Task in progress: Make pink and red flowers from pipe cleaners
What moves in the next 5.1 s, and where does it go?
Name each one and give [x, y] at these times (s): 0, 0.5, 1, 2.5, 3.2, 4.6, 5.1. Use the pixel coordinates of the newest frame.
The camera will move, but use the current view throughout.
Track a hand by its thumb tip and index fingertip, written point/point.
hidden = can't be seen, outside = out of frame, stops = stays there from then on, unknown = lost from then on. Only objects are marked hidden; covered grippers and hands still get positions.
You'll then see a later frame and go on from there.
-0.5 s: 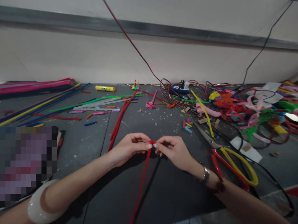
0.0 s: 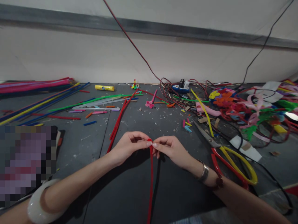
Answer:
red pipe cleaner: [152, 171] [167, 169] [166, 158] [173, 157] [154, 145] [137, 145] [135, 145]
left hand: [152, 145]/[151, 142] [150, 140]/[149, 140] [151, 142]/[151, 141] [152, 148]/[156, 145] [154, 148]/[153, 148] [150, 141]/[155, 145] [146, 136]/[149, 141]
right hand: [152, 147]/[151, 151] [152, 146]/[151, 148] [152, 147]/[152, 148] [157, 147]/[156, 152] [157, 149]/[157, 151] [222, 162]/[226, 157] unknown

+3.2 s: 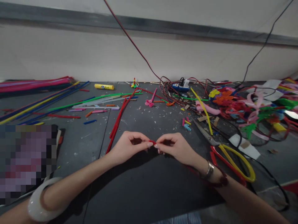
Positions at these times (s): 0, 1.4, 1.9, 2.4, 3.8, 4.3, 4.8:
red pipe cleaner: [153, 143] [136, 143] [134, 144] [135, 148] [136, 148] [135, 151] [134, 151]
scissors with red and yellow handles: [219, 149] [216, 152] hidden hidden [184, 167] [181, 167] [181, 166]
left hand: [153, 146]/[152, 146] [149, 139]/[154, 143] [145, 134]/[149, 139] [147, 136]/[150, 144] [149, 141]/[153, 148] stops
right hand: [156, 147]/[156, 149] [220, 160]/[225, 155] unknown

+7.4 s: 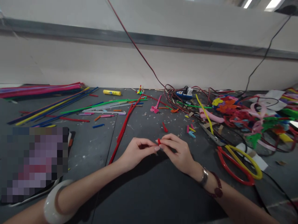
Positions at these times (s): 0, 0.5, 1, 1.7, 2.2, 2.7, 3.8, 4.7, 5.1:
red pipe cleaner: [158, 142] [158, 143] [158, 143] [161, 151] [145, 164] [143, 167] [156, 143] [156, 148] [157, 148]
left hand: [160, 148]/[159, 151] [157, 148]/[160, 149] [156, 147]/[159, 146] [161, 155]/[159, 161] [159, 154]/[155, 161] [160, 156]/[157, 164] [157, 148]/[157, 158] [156, 149]/[157, 152] [157, 147]/[156, 153]
right hand: [162, 146]/[158, 145] [160, 147]/[158, 146] [159, 148]/[155, 145] [163, 156]/[163, 155] [162, 154]/[156, 148] [160, 155]/[160, 157] [158, 149]/[156, 146] [159, 150]/[162, 159] [160, 150]/[161, 158]

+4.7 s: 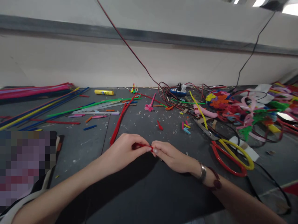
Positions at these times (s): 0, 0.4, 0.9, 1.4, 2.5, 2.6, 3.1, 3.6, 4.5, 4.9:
red pipe cleaner: [150, 147] [151, 147] [151, 146] [146, 176] [151, 148] [151, 146] [161, 159] [163, 165] [150, 148] [149, 146]
left hand: [150, 148]/[151, 151] [151, 146]/[151, 152] [151, 145]/[151, 149] [150, 156]/[151, 155] [150, 149]/[149, 148] [151, 148]/[149, 147] [149, 151]/[148, 151] [149, 151]/[148, 150] [151, 148]/[149, 148] [148, 142]/[148, 141]
right hand: [153, 149]/[157, 158] [154, 149]/[155, 157] [156, 150]/[151, 146] [155, 150]/[150, 153] [152, 150]/[150, 152] [151, 150]/[150, 151] [150, 154]/[150, 157] [151, 154]/[151, 158] [152, 153]/[151, 155] [152, 150]/[150, 151]

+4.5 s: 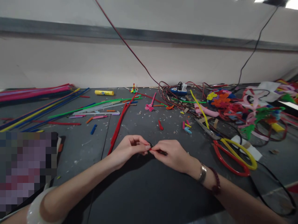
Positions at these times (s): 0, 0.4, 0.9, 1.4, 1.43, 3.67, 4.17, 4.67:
red pipe cleaner: [151, 149] [150, 146] [149, 147] [154, 145] [153, 144] [145, 135] [144, 132] [144, 133]
scissors with red and yellow handles: [221, 143] [221, 143] [221, 143] [221, 143] [221, 143] [231, 139] [210, 151] [175, 171]
left hand: [151, 148]/[150, 148] [149, 142]/[149, 141] [150, 144]/[149, 142] [153, 147]/[155, 145] [153, 149]/[156, 147] [143, 137]/[146, 136] [140, 135]/[143, 133] [141, 136]/[140, 133]
right hand: [152, 153]/[151, 155] [153, 150]/[151, 151] [153, 150]/[151, 154] [155, 140]/[155, 141] [155, 140]/[155, 141] [229, 145]/[237, 143] unknown

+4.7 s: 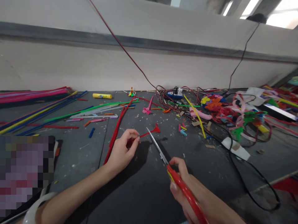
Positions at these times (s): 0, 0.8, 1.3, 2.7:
red pipe cleaner: [142, 136] [143, 139] [142, 140] [153, 149]
scissors with red and yellow handles: [171, 171] [168, 171] [167, 172] [214, 147]
left hand: [139, 139]/[139, 137] [141, 142]/[140, 141] [141, 142]/[140, 142] [144, 149]/[151, 148]
right hand: [169, 183]/[169, 166] [164, 180]/[166, 167] [165, 178]/[165, 168] [166, 146]/[163, 148]

